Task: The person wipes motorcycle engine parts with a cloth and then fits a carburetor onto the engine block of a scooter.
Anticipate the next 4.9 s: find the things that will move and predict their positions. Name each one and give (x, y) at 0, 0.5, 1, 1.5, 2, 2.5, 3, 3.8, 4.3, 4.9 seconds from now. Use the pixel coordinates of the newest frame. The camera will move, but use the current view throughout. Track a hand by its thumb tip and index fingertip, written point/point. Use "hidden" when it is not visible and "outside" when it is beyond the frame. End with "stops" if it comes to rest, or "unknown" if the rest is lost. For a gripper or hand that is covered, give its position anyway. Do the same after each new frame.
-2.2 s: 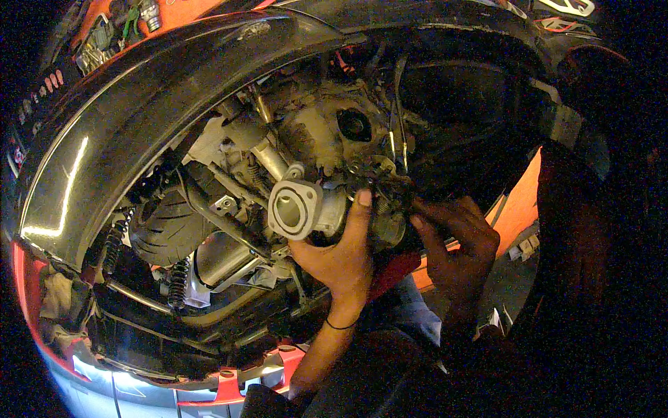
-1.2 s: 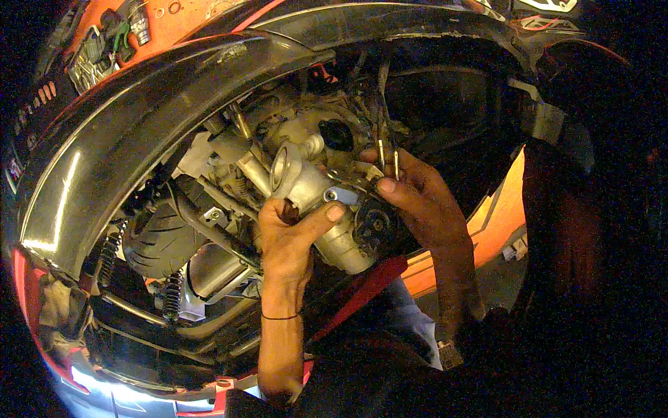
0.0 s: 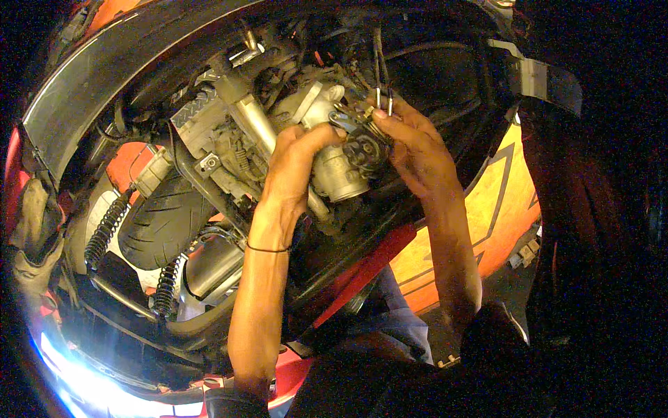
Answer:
silver carburetor with intake flange: (336, 143) (348, 151) (343, 143) (344, 146) (343, 145) (342, 145) (346, 148) (341, 140) (342, 136) (343, 132)
throttle cables with metal bracket: (382, 108) (395, 114) (394, 111) (397, 106) (398, 103) (398, 92) stops
left hand: (339, 131)/(342, 134) (347, 110)/(357, 117) (339, 102)/(342, 117) (347, 114)/(336, 131) (346, 120)/(330, 128) (329, 94)/(344, 122) (346, 120)/(340, 127) (360, 133)/(329, 131) (367, 134)/(342, 124) (372, 127)/(352, 110)
right hand: (378, 114)/(361, 98) (387, 127)/(379, 104) (377, 125)/(382, 100) (377, 126)/(385, 97) (372, 113)/(371, 116) (364, 111)/(379, 111) (368, 118)/(388, 113) (364, 118)/(381, 106) (367, 118)/(385, 108) (371, 115)/(386, 107)

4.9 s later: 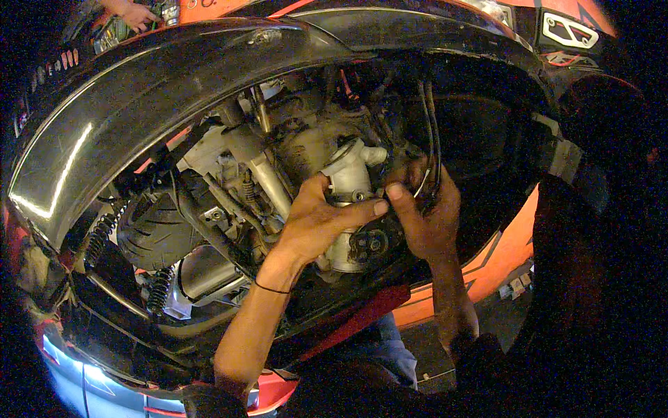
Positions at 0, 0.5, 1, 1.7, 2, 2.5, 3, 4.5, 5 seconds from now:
silver carburetor with intake flange: (355, 202) (361, 200) (360, 158) (322, 130) (292, 123) (269, 134) (292, 136) (414, 158) (407, 170)
throttle cables with metal bracket: (425, 184) (421, 185) (403, 143) (376, 91) (342, 72) (312, 73) (339, 82) (452, 150) (463, 137)
small screw: hidden hidden hidden hidden hidden hidden hidden (482, 231) (431, 174)
left hand: (386, 206)/(369, 173) (377, 187)/(381, 166) (368, 123)/(387, 131) (334, 106)/(352, 106) (299, 92)/(314, 90) (273, 100)/(293, 89) (302, 109)/(310, 98) (428, 157)/(403, 132) (430, 181)/(416, 153)
right hand: (387, 189)/(405, 180) (455, 195)/(456, 174) (413, 302)/(411, 294) (374, 250)/(378, 242) (430, 186)/(430, 180) (436, 139)/(439, 138) (452, 138)/(453, 132) (484, 240)/(487, 225) (438, 181)/(441, 169)

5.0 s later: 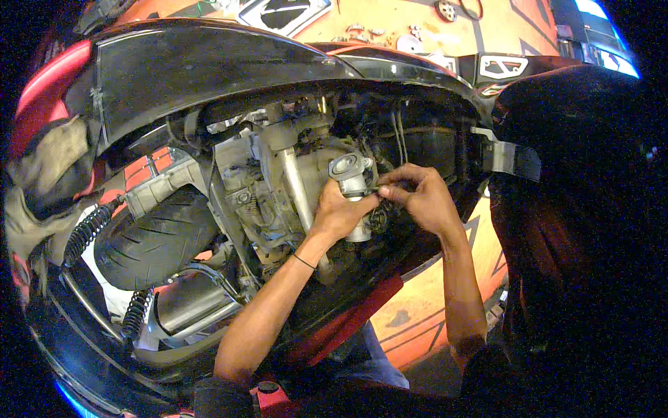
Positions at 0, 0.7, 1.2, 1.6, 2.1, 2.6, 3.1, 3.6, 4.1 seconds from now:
throttle cables with metal bracket: (403, 157) (406, 168) (404, 164) (403, 166) (398, 168) stops

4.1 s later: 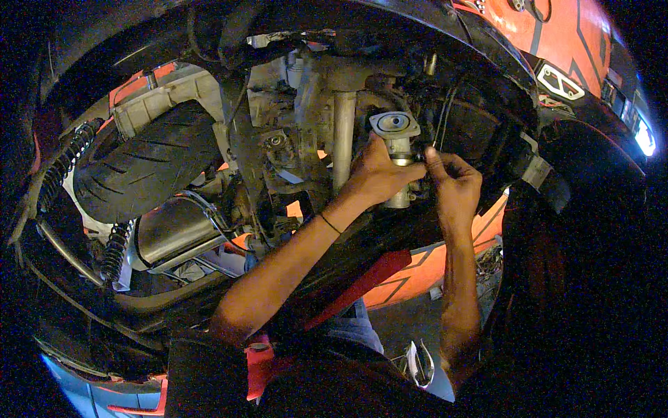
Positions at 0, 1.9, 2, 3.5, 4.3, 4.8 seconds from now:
silver carburetor with intake flange: (401, 157) (405, 159) (405, 160) (407, 154) (382, 105) (309, 117)
left hand: (423, 165)/(402, 129) (410, 157)/(404, 138) (410, 160)/(404, 140) (427, 142)/(412, 127) (414, 92)/(413, 88) (344, 90)/(356, 84)
right hand: (428, 154)/(427, 159) (428, 151)/(435, 153) (428, 153)/(436, 154) (429, 240)/(416, 240) (337, 222)/(337, 218) (348, 184)/(348, 180)

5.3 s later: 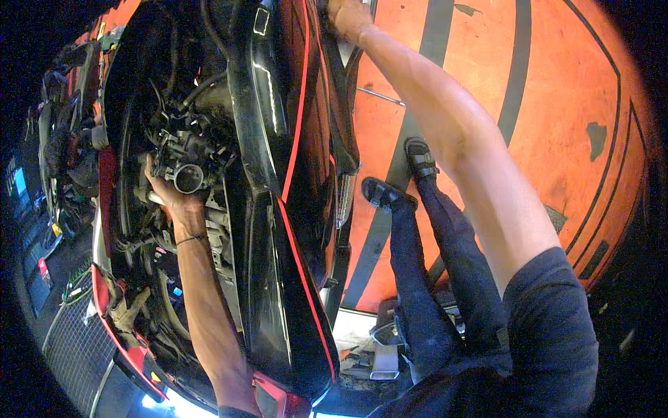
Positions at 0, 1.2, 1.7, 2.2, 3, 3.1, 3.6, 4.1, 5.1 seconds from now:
silver carburetor with intake flange: (184, 162) (202, 136) (219, 112) (217, 136) (201, 152) (198, 151) (225, 151) stops
throttle cables with metal bracket: hidden (185, 106) (195, 89) (202, 104) (197, 106) (196, 106) (194, 92) (187, 98) (217, 92)
small screw: hidden hidden hidden (248, 95) hidden hidden hidden hidden (204, 127)
left hand: (150, 156)/(168, 135) (160, 131)/(187, 112) (174, 122)/(215, 108) (186, 125)/(213, 114) (187, 146)/(209, 139) (188, 146)/(207, 142) (217, 143)/(231, 149) (214, 144)/(231, 149) (222, 134)/(225, 141)
right hand: (331, 19)/(332, 18) (379, 19)/(386, 21) (468, 179)/(464, 167) (245, 101)/(259, 90) (175, 67)/(194, 64) (187, 57)/(202, 67) (181, 71)/(194, 78) (174, 77)/(187, 79) (198, 127)/(206, 114)

